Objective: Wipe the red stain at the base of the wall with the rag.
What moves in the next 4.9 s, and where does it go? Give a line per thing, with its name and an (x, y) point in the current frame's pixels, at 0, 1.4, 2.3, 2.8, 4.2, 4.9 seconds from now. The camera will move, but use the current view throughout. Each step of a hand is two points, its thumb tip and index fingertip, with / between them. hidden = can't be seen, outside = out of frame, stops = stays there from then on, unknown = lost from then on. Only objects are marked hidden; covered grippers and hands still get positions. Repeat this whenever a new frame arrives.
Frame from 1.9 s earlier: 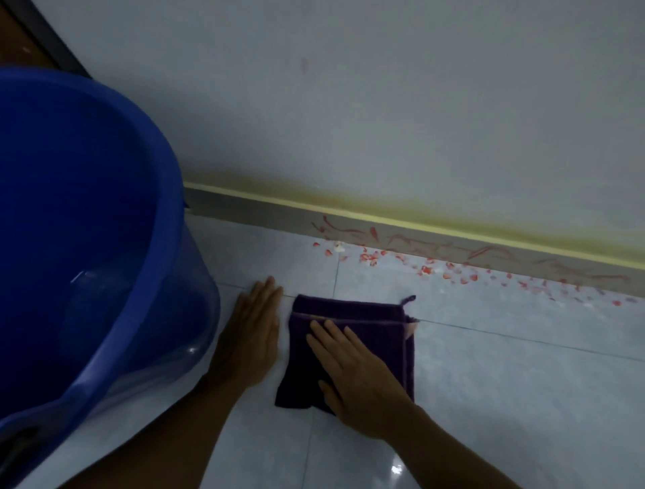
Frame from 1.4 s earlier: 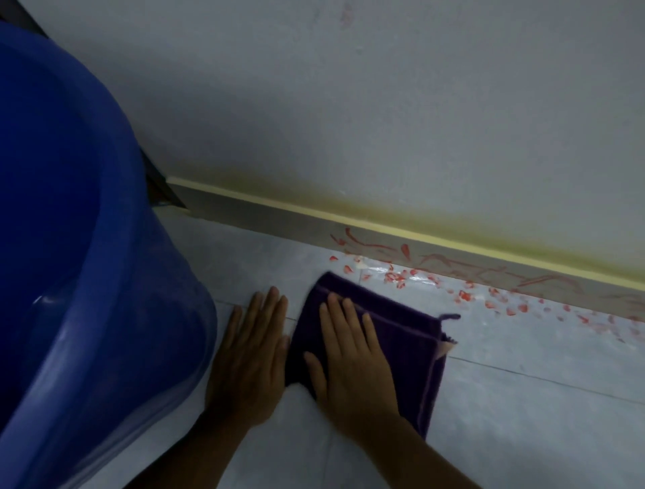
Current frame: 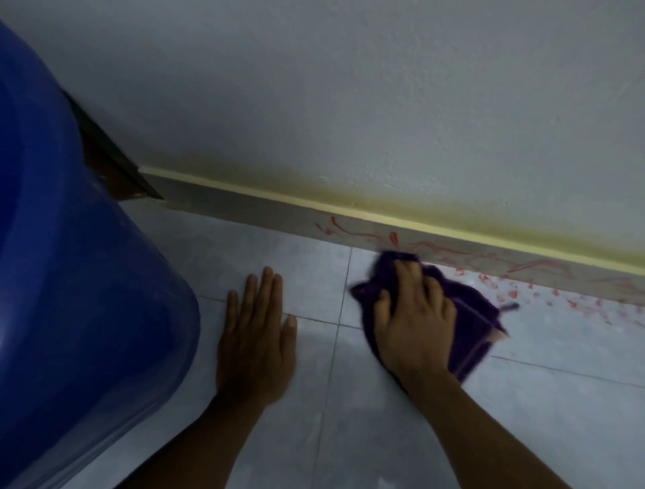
purple rag: (428, 318) (400, 301) (430, 311) (571, 357) (534, 339) (424, 331)
left hand: (289, 316)/(277, 277) (290, 317)/(278, 278) (352, 310)/(336, 268) (380, 317)/(372, 269) (379, 316)/(370, 271) (312, 314)/(295, 270)
right hand: (383, 294)/(399, 267) (361, 293)/(366, 258) (393, 296)/(396, 265) (526, 316)/(545, 297) (493, 315)/(497, 287) (370, 314)/(378, 276)

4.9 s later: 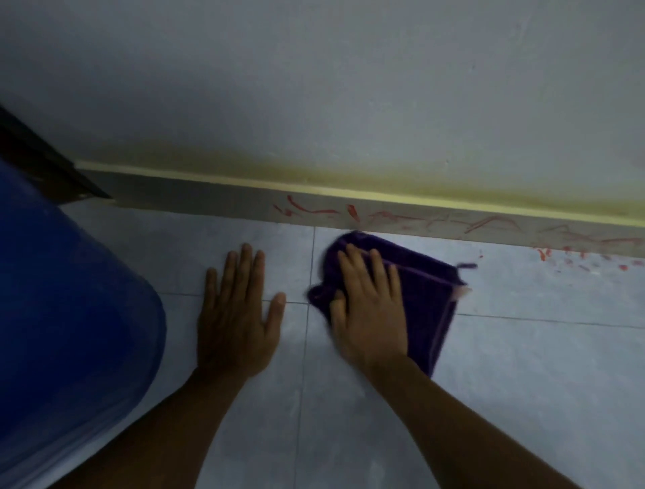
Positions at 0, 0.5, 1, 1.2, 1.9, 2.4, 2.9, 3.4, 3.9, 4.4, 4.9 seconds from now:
purple rag: (388, 297) (464, 288) (340, 271) (359, 272) (496, 302) (531, 296) (594, 308) outside outside (603, 312) (592, 307)
left hand: (279, 296)/(258, 255) (274, 293)/(258, 254) (273, 294)/(254, 255) (300, 291)/(286, 252) (401, 296)/(394, 254) (485, 296)/(479, 248) (482, 297)/(474, 255) (499, 294)/(473, 252) stops
right hand: (335, 288)/(341, 251) (430, 272)/(446, 248) (296, 266)/(301, 232) (328, 268)/(329, 237) (449, 273)/(468, 245) (496, 277)/(497, 249) (554, 274)/(569, 256) (618, 278)/(627, 261) (639, 301)/outside (579, 291)/(586, 266) (570, 274)/(573, 253)

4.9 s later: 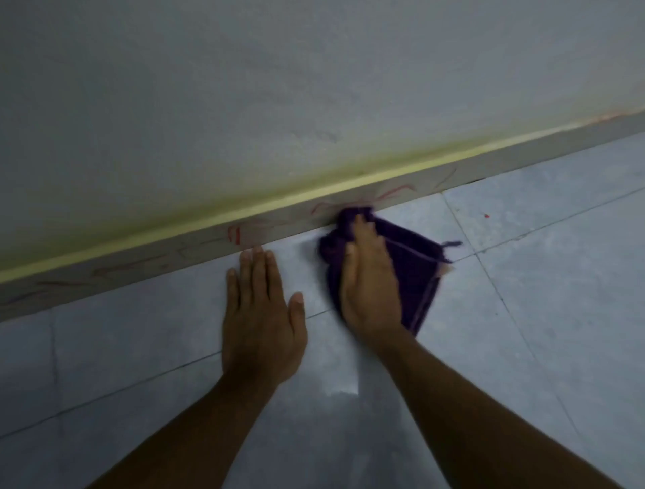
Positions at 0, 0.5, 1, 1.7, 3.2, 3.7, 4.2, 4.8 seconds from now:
purple rag: (383, 270) (430, 265) (447, 256) (449, 259) (453, 267) (322, 285) (396, 266) (447, 249)
left hand: (298, 293)/(264, 254) (295, 293)/(264, 254) (296, 294)/(265, 254) (363, 292)/(341, 251) (305, 317)/(285, 272) (256, 335)/(225, 290) (259, 335)/(226, 292) (298, 320)/(269, 274)
right hand: (351, 246)/(356, 220) (397, 256)/(405, 227) (422, 235)/(428, 210) (416, 246)/(418, 216) (418, 250)/(428, 218) (286, 287)/(276, 255) (351, 251)/(359, 226) (421, 229)/(423, 209)

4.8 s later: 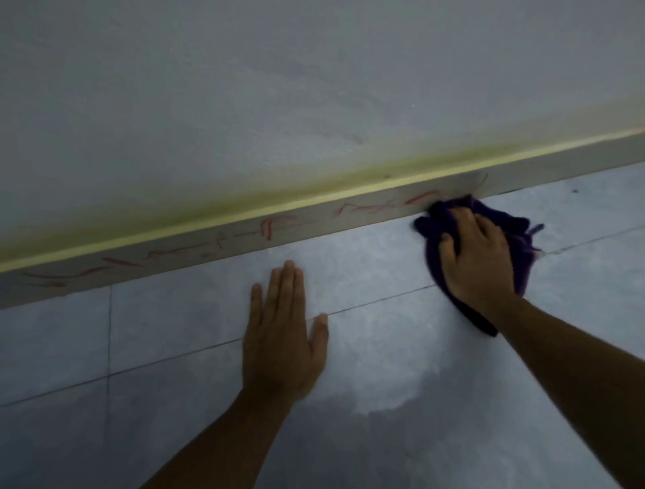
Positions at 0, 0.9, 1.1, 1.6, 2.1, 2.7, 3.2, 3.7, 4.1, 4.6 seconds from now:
purple rag: (477, 257) (488, 260) (410, 272) (469, 257) (510, 251) (492, 214) (459, 222) (292, 260) (428, 226) (407, 233)
left hand: (321, 315)/(297, 270) (333, 311)/(300, 268) (332, 309)/(300, 268) (330, 309)/(299, 268) (330, 321)/(313, 275) (330, 319)/(313, 273) (330, 318)/(312, 273) (206, 358)/(192, 314) stops
right hand: (449, 236)/(452, 217) (445, 233)/(469, 208) (364, 271)/(368, 233) (416, 244)/(429, 217) (524, 220)/(514, 220) (505, 203)/(533, 190) (447, 202)/(492, 187) (253, 277)/(282, 225) (397, 215)/(445, 185) (397, 220)/(445, 202)

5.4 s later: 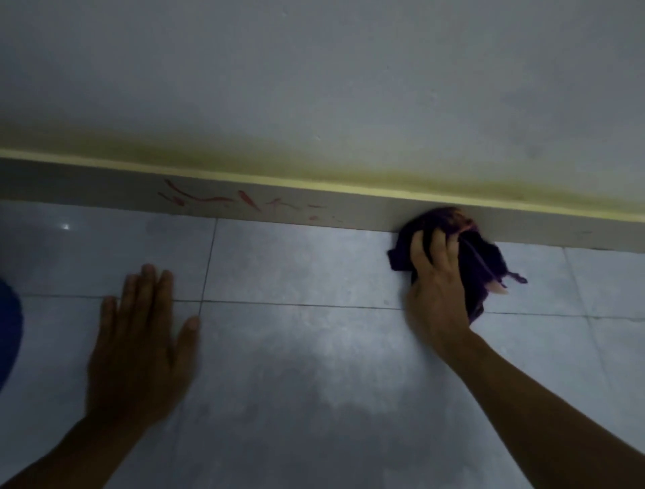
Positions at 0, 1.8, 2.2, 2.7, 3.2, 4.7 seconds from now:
purple rag: (450, 260) (272, 235) (259, 257) (199, 215) (256, 237) (405, 280)
left hand: (192, 321)/(165, 277) (187, 314)/(164, 272) (185, 311)/(167, 274) (180, 312)/(158, 268) (186, 313)/(159, 270) (184, 318)/(158, 276)
right hand: (423, 285)/(419, 234) (266, 266)/(250, 260) (237, 290)/(216, 254) (176, 234)/(153, 218) (221, 264)/(212, 229) (367, 276)/(362, 248)

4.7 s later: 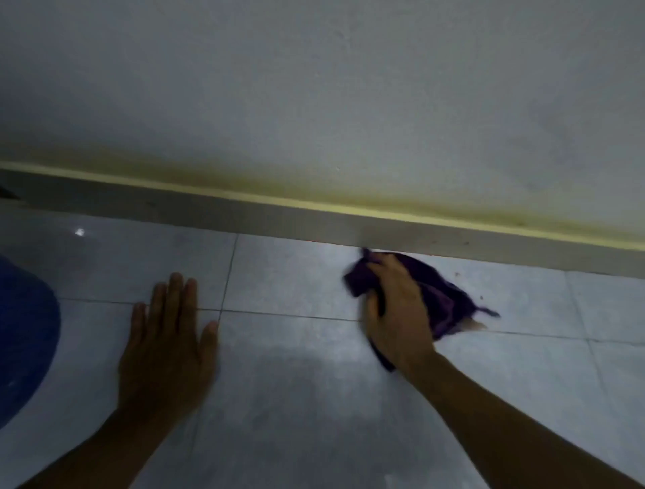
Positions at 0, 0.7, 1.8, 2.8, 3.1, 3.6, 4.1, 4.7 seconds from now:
purple rag: (413, 297) (533, 327) (411, 267) (554, 351) (528, 313) (415, 296) (165, 238) (181, 240)
left hand: (209, 325)/(186, 285) (324, 334)/(308, 289) (323, 334)/(308, 288) (320, 335)/(304, 290) (317, 334)/(303, 288) (152, 345)/(134, 305) (147, 341)/(123, 299) (154, 341)/(121, 297)
right hand: (378, 293)/(373, 266) (501, 301)/(510, 278) (381, 273)/(377, 248) (520, 343)/(521, 315) (492, 281)/(510, 280) (373, 279)/(393, 267) (150, 261)/(124, 245) (147, 267)/(135, 232)

